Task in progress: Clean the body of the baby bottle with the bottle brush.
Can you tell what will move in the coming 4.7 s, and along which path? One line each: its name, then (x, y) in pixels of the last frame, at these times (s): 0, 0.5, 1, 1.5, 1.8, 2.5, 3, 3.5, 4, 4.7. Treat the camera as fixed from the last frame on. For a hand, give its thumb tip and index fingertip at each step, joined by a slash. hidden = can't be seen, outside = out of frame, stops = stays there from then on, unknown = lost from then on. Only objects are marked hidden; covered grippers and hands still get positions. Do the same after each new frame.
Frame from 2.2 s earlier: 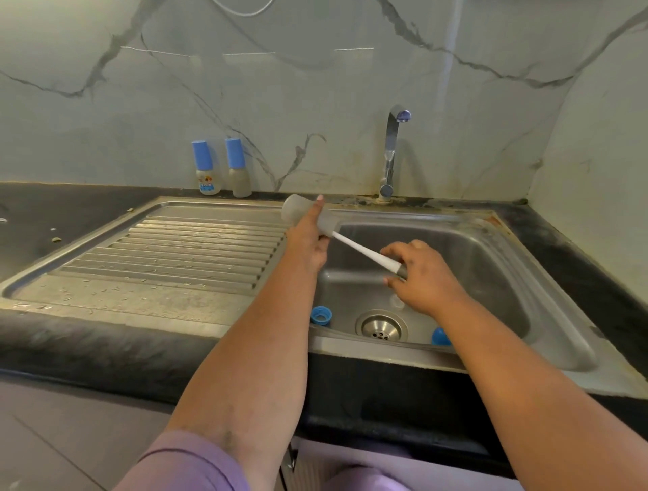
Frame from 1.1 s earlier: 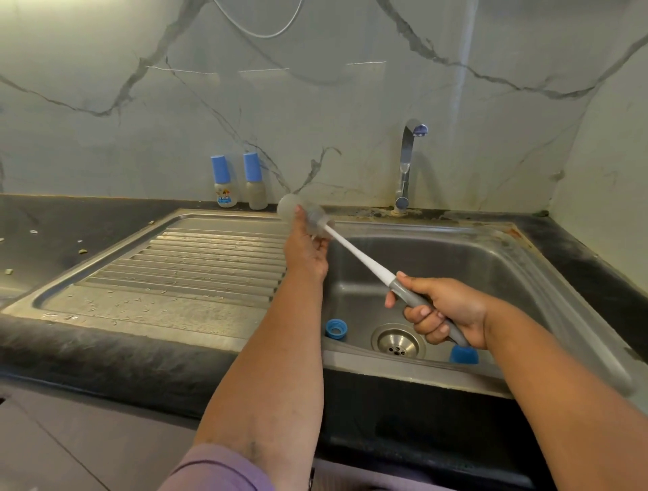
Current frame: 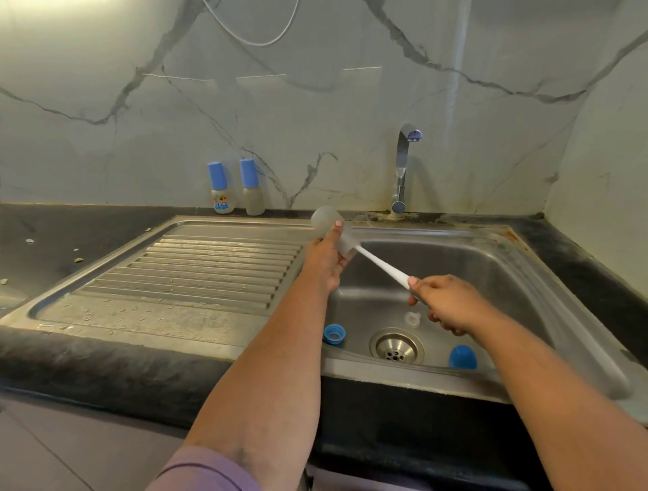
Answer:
white and grey bottle brush: (393, 271) (379, 265) (386, 260) (371, 275) (372, 271) (387, 265) (383, 266) (404, 265) (390, 275) (409, 282)
clear baby bottle body: (334, 230) (319, 208) (332, 203) (303, 224) (300, 219) (322, 216) (322, 206) (313, 201) (305, 212) (318, 232)
left hand: (340, 223)/(338, 232) (334, 211)/(336, 206) (319, 217)/(323, 221) (301, 208)/(311, 214) (316, 210)/(305, 227) (327, 212)/(326, 217) (323, 205)/(321, 208) (312, 203)/(319, 203) (321, 212)/(300, 214) (319, 222)/(308, 230)
right hand: (410, 273)/(409, 302) (393, 268)/(381, 295) (399, 265)/(390, 297) (383, 278)/(387, 308) (381, 278)/(395, 296) (398, 270)/(411, 300) (396, 266)/(407, 304) (420, 266)/(433, 304) (404, 281)/(402, 300) (425, 285)/(414, 298)

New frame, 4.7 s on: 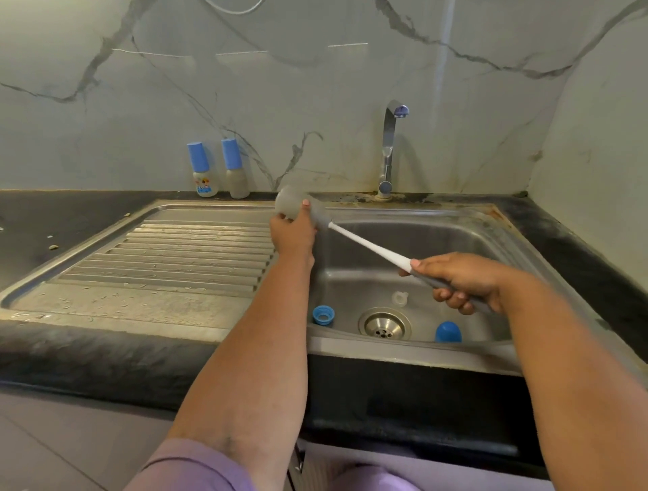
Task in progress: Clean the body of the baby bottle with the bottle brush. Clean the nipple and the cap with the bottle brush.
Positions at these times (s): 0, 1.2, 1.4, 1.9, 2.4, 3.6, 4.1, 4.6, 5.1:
white and grey bottle brush: (396, 259) (466, 260) (468, 256) (455, 247) (423, 229) (395, 246) (410, 233) (403, 244) (404, 253)
clear baby bottle body: (302, 208) (393, 320) stops
clear bottle nipple: (399, 299) (399, 299) (395, 283) (383, 240) (347, 208) (338, 204) (346, 201) (343, 203) (339, 213)
left hand: (305, 202)/(295, 211) (392, 281)/(396, 273) (406, 302)/(411, 295) (379, 242)/(392, 244) (360, 212)/(348, 203) (337, 205)/(348, 203) (350, 200)/(348, 198) (348, 206)/(346, 202) (337, 211)/(335, 211)
right hand: (411, 262)/(401, 275) (471, 260)/(488, 275) (473, 258)/(491, 273) (462, 248)/(468, 269) (425, 246)/(423, 238) (399, 249)/(386, 226) (415, 236)/(404, 212) (408, 248)/(395, 225) (407, 258)/(393, 236)

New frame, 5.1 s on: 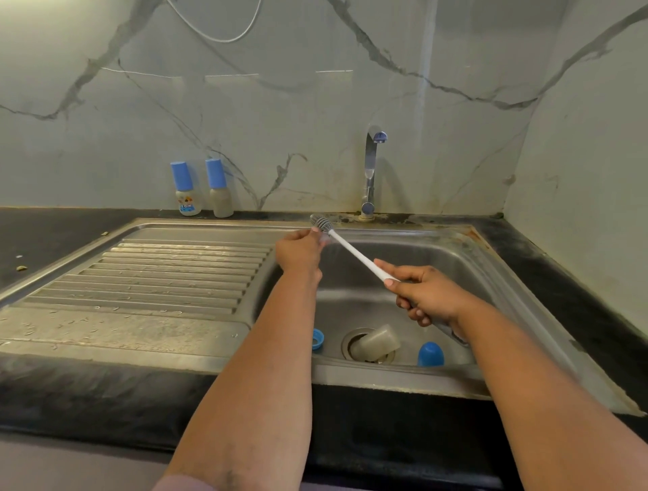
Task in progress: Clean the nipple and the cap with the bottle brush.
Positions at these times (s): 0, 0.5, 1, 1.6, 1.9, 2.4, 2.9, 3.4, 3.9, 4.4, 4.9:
white and grey bottle brush: (384, 275) (390, 268) (389, 267) (392, 256) (376, 277) (382, 276) (372, 267) (372, 282) (376, 274) (402, 286) (402, 297)
clear bottle nipple: (320, 235) (323, 234) (319, 224) (322, 238) (298, 238) (304, 234) (291, 232) (296, 224) (292, 248) (270, 225) (353, 291)
blue screw ring: (317, 339) (317, 339) (317, 339) (317, 339) (317, 339) (317, 339) (317, 339) (317, 339) (317, 339) (317, 339) (325, 314)
left hand: (319, 232)/(316, 233) (328, 234)/(332, 235) (322, 223)/(321, 223) (319, 231)/(323, 235) (296, 227)/(304, 227) (305, 227)/(313, 230) (309, 228)/(314, 231) (289, 216)/(307, 215) (291, 229)/(292, 240) (263, 220)/(272, 217) (355, 295)/(337, 299)
right hand: (387, 281)/(373, 259) (395, 272)/(384, 253) (392, 270)/(381, 249) (394, 258)/(385, 236) (380, 281)/(364, 259) (386, 279)/(369, 258) (383, 271)/(361, 247) (383, 282)/(363, 265) (384, 286)/(362, 253) (410, 289)/(391, 277) (407, 295)/(395, 286)

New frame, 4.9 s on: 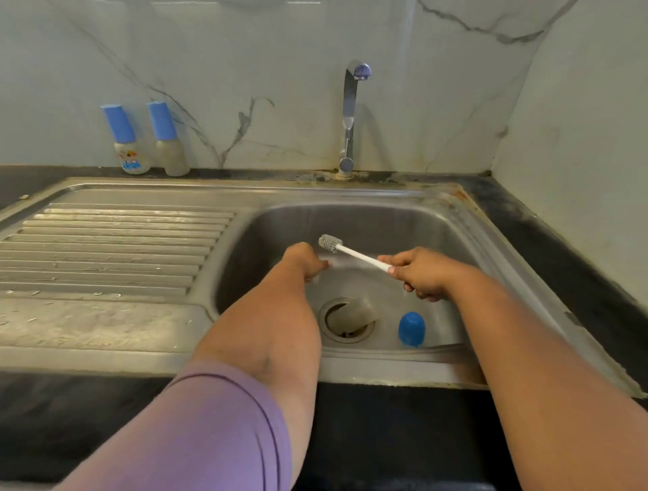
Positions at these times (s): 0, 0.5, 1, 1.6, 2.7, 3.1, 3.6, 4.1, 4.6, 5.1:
white and grey bottle brush: (385, 267) (391, 264) (392, 254) (359, 234) (363, 241) (335, 279) (357, 243) (348, 251) (362, 242) (378, 231)
clear bottle nipple: (329, 262) (319, 300) stops
blue screw ring: (292, 292) (302, 268) (310, 247) (281, 197) (295, 201) (307, 201) (279, 193) (266, 201) (310, 200) (317, 187)
left hand: (332, 264)/(313, 269) (318, 316)/(288, 296) (320, 246)/(300, 244) (287, 196)/(288, 199) (299, 210)/(299, 206) (317, 203)/(311, 203) (285, 194)/(285, 193) (277, 211)/(278, 204) (321, 201)/(317, 208) (321, 197)/(322, 198)
right hand: (390, 265)/(377, 254) (395, 262)/(383, 250) (397, 252)/(386, 239) (365, 234)/(352, 214) (366, 242)/(353, 219) (342, 276)/(326, 264) (362, 241)/(350, 223) (353, 248)/(341, 232) (367, 240)/(358, 224) (384, 230)/(375, 214)

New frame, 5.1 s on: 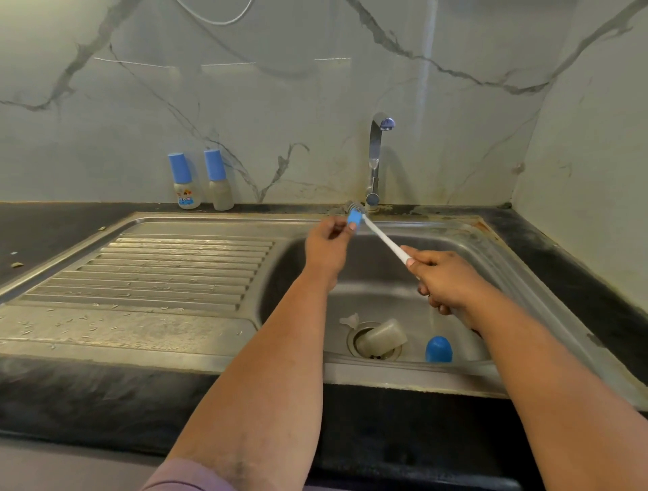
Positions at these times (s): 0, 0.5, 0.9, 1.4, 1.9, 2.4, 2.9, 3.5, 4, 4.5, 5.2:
white and grey bottle brush: (404, 257) (385, 261) (386, 264) (386, 254) (409, 229) (402, 252) (392, 277) (399, 273) (391, 277) (395, 274) (381, 268)
blue screw ring: (353, 219) (297, 228) (317, 224) (337, 223) (310, 237) (325, 233) (308, 227) (306, 235) (320, 232) (314, 237) (302, 246)
left hand: (352, 228)/(353, 228) (298, 223)/(298, 229) (316, 221)/(318, 222) (333, 221)/(333, 220) (317, 237)/(319, 244) (340, 240)/(325, 237) (305, 222)/(309, 229) (304, 224)/(312, 234) (319, 222)/(315, 234) (315, 227)/(315, 239) (305, 234)/(320, 246)
right hand: (409, 256)/(401, 243) (390, 265)/(378, 248) (388, 265)/(378, 247) (390, 257)/(383, 236) (418, 235)/(413, 216) (406, 255)/(400, 239) (393, 281)/(382, 267) (402, 276)/(391, 265) (395, 280)/(383, 269) (397, 275)/(388, 266) (389, 270)/(377, 252)

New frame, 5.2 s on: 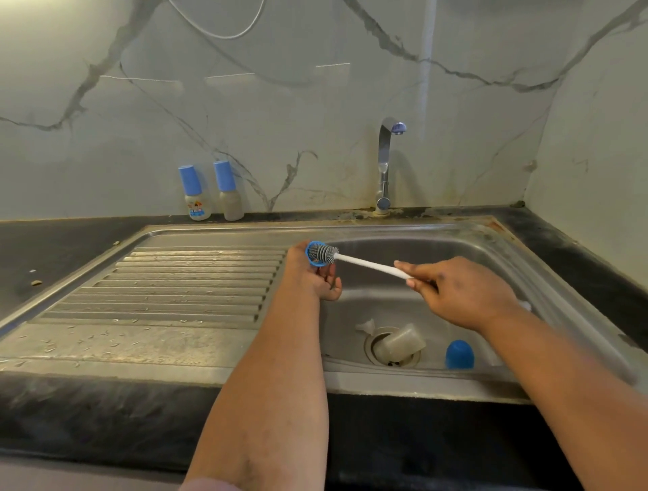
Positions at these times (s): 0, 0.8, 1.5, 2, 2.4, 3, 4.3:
white and grey bottle brush: (400, 273) (423, 233) (419, 273) (422, 270) (433, 281) (457, 288) (424, 264)
blue screw ring: (317, 253) (344, 227) (330, 244) (330, 225) (352, 254) hidden (346, 347)
blue dome bottle cap: (460, 354) (460, 354) (460, 354) (460, 354) (460, 354) (460, 354) (358, 234)
left hand: (319, 241)/(335, 252) (337, 226)/(349, 228) (325, 230)/(334, 244) (319, 217)/(331, 224) (354, 242)/(346, 244) (358, 316)/(333, 311) (347, 228)/(345, 231)
right hand: (409, 275)/(394, 257) (431, 239)/(420, 230) (421, 278)/(408, 258) (429, 277)/(413, 263) (435, 280)/(427, 271) (460, 287)/(458, 292) (431, 264)/(417, 244)

